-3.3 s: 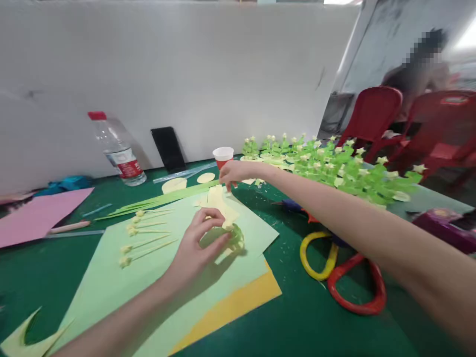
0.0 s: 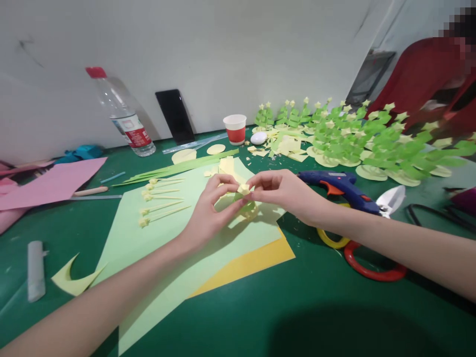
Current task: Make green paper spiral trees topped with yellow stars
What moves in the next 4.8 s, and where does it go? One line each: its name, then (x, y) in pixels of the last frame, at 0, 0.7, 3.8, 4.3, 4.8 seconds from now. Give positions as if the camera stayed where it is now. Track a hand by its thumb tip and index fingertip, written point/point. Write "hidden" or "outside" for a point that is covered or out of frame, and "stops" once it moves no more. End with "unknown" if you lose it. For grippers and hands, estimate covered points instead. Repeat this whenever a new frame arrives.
left hand: (247, 198)/(248, 199) (246, 198)/(248, 198) (245, 199)/(243, 198) (248, 201)/(240, 177) (225, 196)/(236, 177)

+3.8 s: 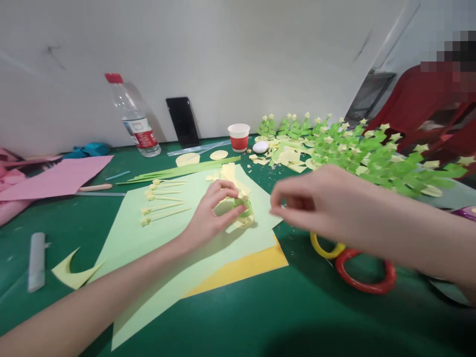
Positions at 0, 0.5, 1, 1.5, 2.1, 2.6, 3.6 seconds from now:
green paper spiral tree with yellow star: (245, 208) (241, 205) (241, 206) (243, 206) (254, 180) (308, 102) (280, 115)
left hand: (244, 206)/(243, 204) (247, 207)/(240, 184) (226, 202)/(237, 184) (228, 198)/(237, 184) (225, 191)/(231, 179) (224, 187)/(231, 182) (226, 190)/(232, 185)

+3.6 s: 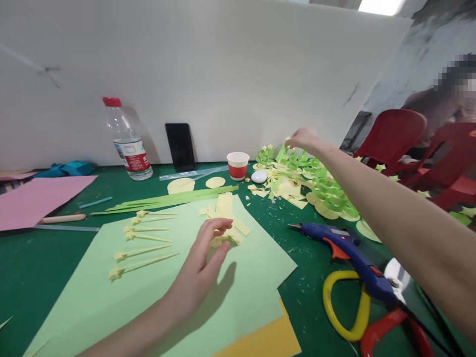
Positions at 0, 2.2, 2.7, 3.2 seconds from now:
green paper spiral tree with yellow star: (284, 154) (426, 193) (430, 195) (430, 195)
right hand: (281, 137)/(284, 139) (395, 187)/(398, 189) unknown

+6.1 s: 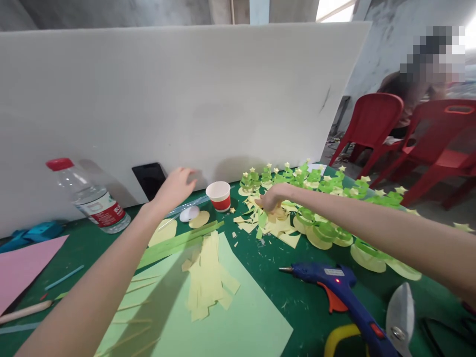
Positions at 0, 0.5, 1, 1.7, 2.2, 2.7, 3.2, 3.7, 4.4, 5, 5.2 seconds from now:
left hand: (203, 183)/(201, 176) (252, 176)/(251, 172) (247, 175)/(246, 171) (245, 175)/(245, 170) (252, 174)/(251, 170) (254, 171)/(253, 165) (272, 207)/(271, 200) (271, 210)/(270, 205) (290, 202)/(289, 195) stops
right hand: (256, 208)/(257, 204) (257, 211)/(257, 208) (261, 216)/(260, 212) (253, 206)/(251, 206) (262, 196)/(263, 196) unknown

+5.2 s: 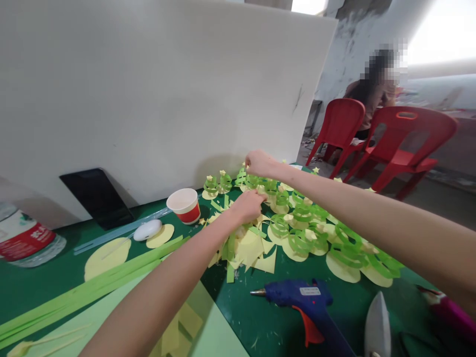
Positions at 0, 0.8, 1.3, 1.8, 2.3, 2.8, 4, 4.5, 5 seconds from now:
green paper spiral tree with yellow star: (243, 178) (246, 179) (250, 178) (248, 183) stops
left hand: (266, 208)/(267, 202) (272, 208)/(274, 201) (273, 207)/(275, 200) (248, 200)/(247, 197) (246, 193)/(247, 184) (245, 189)/(246, 183) (243, 203)/(241, 196) unknown

